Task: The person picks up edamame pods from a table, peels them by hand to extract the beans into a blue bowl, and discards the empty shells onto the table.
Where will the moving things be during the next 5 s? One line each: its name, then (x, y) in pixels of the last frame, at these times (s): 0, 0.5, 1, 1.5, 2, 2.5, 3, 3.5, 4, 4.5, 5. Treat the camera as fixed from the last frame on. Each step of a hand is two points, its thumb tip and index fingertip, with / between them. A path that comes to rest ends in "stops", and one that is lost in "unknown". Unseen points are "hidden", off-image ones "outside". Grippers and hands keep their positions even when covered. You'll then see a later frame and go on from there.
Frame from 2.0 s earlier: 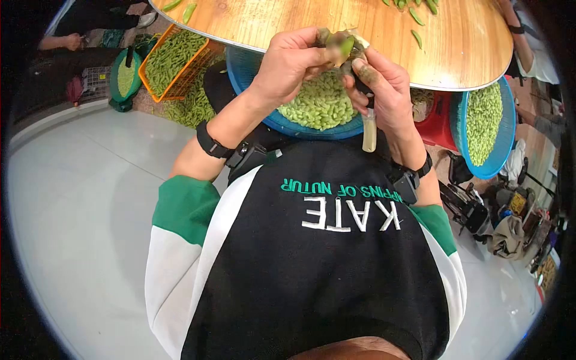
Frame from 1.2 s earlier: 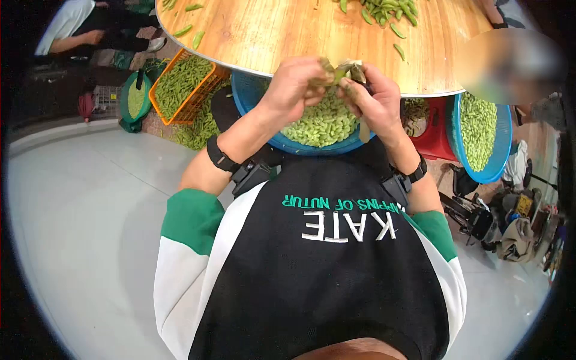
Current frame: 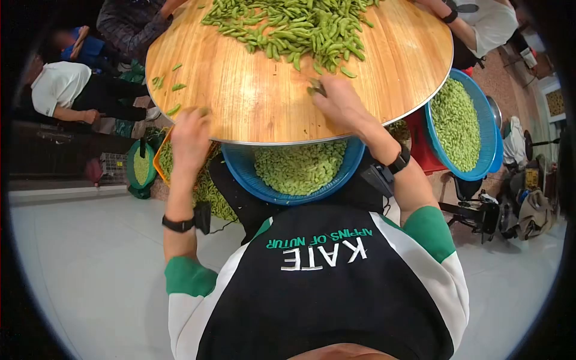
small knife with cream handle: (322, 90) (361, 127) (343, 146) (337, 155) (337, 160) (335, 170) (337, 153) (323, 132) (326, 137) (328, 173) (334, 130)
green edamame pod: hidden hidden (319, 90) (311, 102) (310, 111) (305, 113) (307, 114) (301, 119) (305, 126) (285, 98) hidden
left hand: (205, 122)/(207, 112) (317, 68)/(309, 64) (318, 94)/(316, 98) (305, 104)/(305, 107) (298, 109)/(301, 111) (297, 122)/(293, 118) (299, 122)/(299, 122) (290, 126)/(289, 115) (296, 137)/(297, 124) (342, 125)/(343, 104) (219, 107)/(206, 94)
right hand: (315, 92)/(322, 88) (349, 88)/(342, 85) (330, 102)/(320, 99) (322, 117)/(311, 113) (323, 120)/(308, 111) (321, 122)/(305, 109) (311, 122)/(306, 110) (310, 132)/(315, 123) (313, 140)/(319, 134) (316, 177)/(316, 167) (357, 74)/(357, 71)

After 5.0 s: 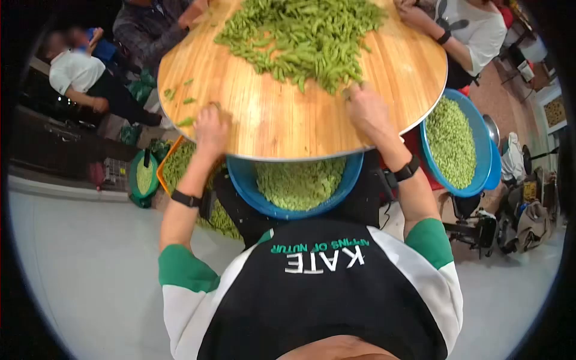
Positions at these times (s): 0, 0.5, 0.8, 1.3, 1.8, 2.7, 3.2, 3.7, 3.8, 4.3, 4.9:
small knife with cream handle: (332, 147) (337, 113) (328, 155) (324, 167) (345, 146) (335, 164) (328, 176) (330, 179) (330, 180) (333, 189) (325, 149)
green edamame pod: hidden (324, 113) (303, 128) (292, 127) hidden hidden hidden hidden hidden hidden hidden
green edamame pod: hidden hidden hidden hidden hidden (306, 110) (303, 128) (305, 135) (304, 134) (302, 140) (308, 145)
left hand: (227, 122)/(216, 109) (305, 127)/(305, 115) (298, 129)/(299, 124) (287, 127)/(289, 128) (245, 100)/(249, 91) (297, 114)/(301, 116) (297, 130)/(300, 132) (297, 133)/(302, 134) (295, 130)/(300, 133) (296, 145)/(289, 146) (299, 155)/(301, 154)
right hand: (354, 96)/(354, 94) (329, 116)/(336, 112) (308, 124)/(308, 127) (306, 133)/(299, 131) (338, 115)/(331, 105) (325, 126)/(313, 115) (318, 135)/(303, 134) (317, 142)/(303, 135) (318, 142)/(303, 134) (320, 144)/(305, 139) (313, 146)/(318, 135)

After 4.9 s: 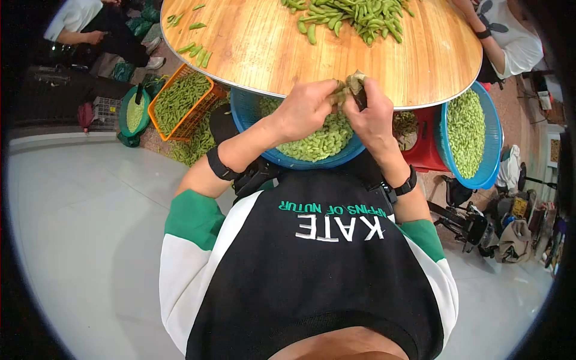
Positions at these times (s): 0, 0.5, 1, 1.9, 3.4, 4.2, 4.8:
small knife with cream handle: (361, 99) (360, 110) (344, 113) (364, 131) (365, 139) (364, 139) (361, 89)
green edamame pod: (342, 90) (330, 94) (306, 101) hidden hidden hidden hidden
green edamame pod: (311, 34) (311, 34) (311, 34) (353, 68) (348, 77) (344, 77) (342, 81)
left hand: (330, 98)/(331, 98) (316, 96)/(318, 88) (296, 104)/(300, 97) (347, 73)/(346, 73) (340, 84)/(340, 81) (332, 87)/(331, 79) (332, 91)/(336, 85)
right hand: (347, 92)/(355, 81) (343, 106)/(350, 96) (329, 117)/(335, 107) (361, 83)/(350, 80) (358, 95)/(345, 90) (358, 88)/(350, 84) (349, 86)/(355, 65)

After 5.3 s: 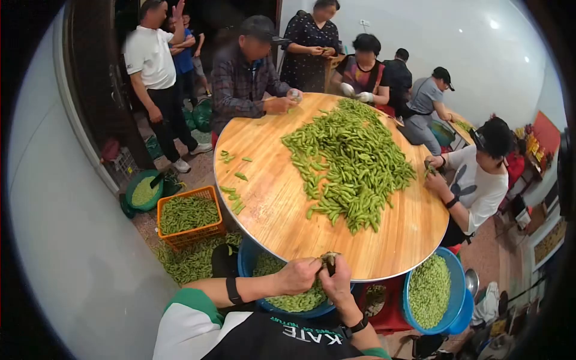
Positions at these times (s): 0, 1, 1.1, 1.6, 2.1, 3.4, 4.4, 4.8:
small knife with cream handle: (330, 266) (326, 275) (326, 274) (332, 273) (318, 285) (324, 290) (329, 296) (331, 297)
green edamame pod: (311, 212) (311, 212) (311, 212) (311, 212) (311, 212) (320, 249) (324, 256) (324, 254)
left hand: (315, 273)/(317, 269) (323, 264)/(323, 266) (322, 263)/(321, 265) (313, 273)/(318, 270) (250, 234)/(257, 229) (316, 251)/(315, 252) (316, 260)/(316, 253) (320, 262)/(318, 258)
right hand: (324, 265)/(327, 258) (323, 273)/(326, 265) (321, 271)/(325, 264) (326, 270)/(330, 263) (312, 285)/(308, 280) (326, 260)/(321, 256) (332, 263)/(325, 260) (334, 265)/(327, 262)

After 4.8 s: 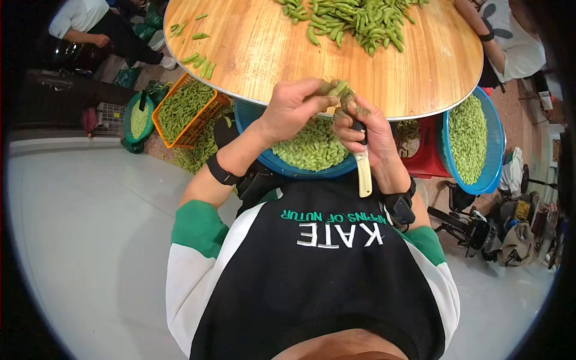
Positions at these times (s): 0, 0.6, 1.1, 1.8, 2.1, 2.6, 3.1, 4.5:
small knife with cream handle: (362, 157) (354, 109) (356, 106) (343, 142) (350, 131) (332, 137) (360, 135) (359, 152)
green edamame pod: (337, 89) (332, 96) (329, 120) (314, 115) (213, 91) hidden hidden hidden
green edamame pod: (312, 36) (312, 36) (312, 36) (312, 36) (312, 36) (312, 36) (320, 47) (338, 89)
left hand: (332, 103)/(329, 96) (324, 106)/(325, 109) (320, 127)/(322, 127) (311, 126)/(315, 123) (202, 89)/(203, 80) (220, 38)/(229, 26) (311, 54)/(315, 46) (330, 98)/(326, 86)
right hand: (355, 104)/(344, 101) (340, 104)/(348, 82) (345, 105)/(345, 95) (333, 142)/(333, 127) (340, 131)/(337, 113) (328, 138)/(325, 130) (355, 92)/(342, 80) (351, 101)/(344, 100)

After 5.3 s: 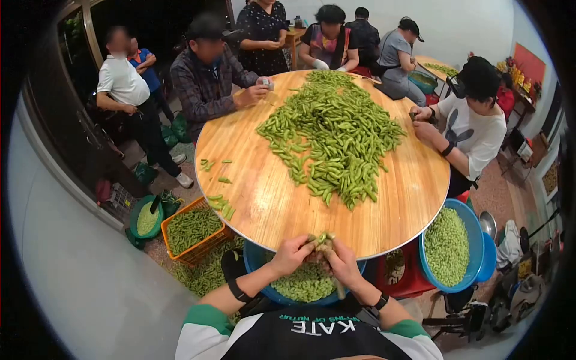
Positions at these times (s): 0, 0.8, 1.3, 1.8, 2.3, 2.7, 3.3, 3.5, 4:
small knife with cream handle: (337, 277) (324, 249) (325, 268) (322, 274) (342, 259) (343, 259) (339, 270) stops
green edamame pod: (320, 240) (315, 245) (313, 267) hidden hidden hidden hidden hidden hidden
green edamame pod: hidden hidden hidden hidden hidden (312, 178) (325, 231) (326, 237) (319, 250)
left hand: (315, 244)/(319, 245) (311, 254)/(312, 249) (311, 273)/(312, 266) (271, 222)/(273, 216) (308, 170)/(306, 167) (310, 183)/(309, 179) (325, 231)/(323, 223) (326, 235)/(323, 227) (317, 252)/(320, 250)
right hand: (325, 250)/(321, 244) (319, 250)/(324, 238) (320, 270)/(322, 258) (314, 276)/(313, 265) (340, 234)/(333, 226) (340, 234)/(334, 224) (333, 239)/(328, 242) (333, 238)/(330, 241) (328, 245)/(326, 245)

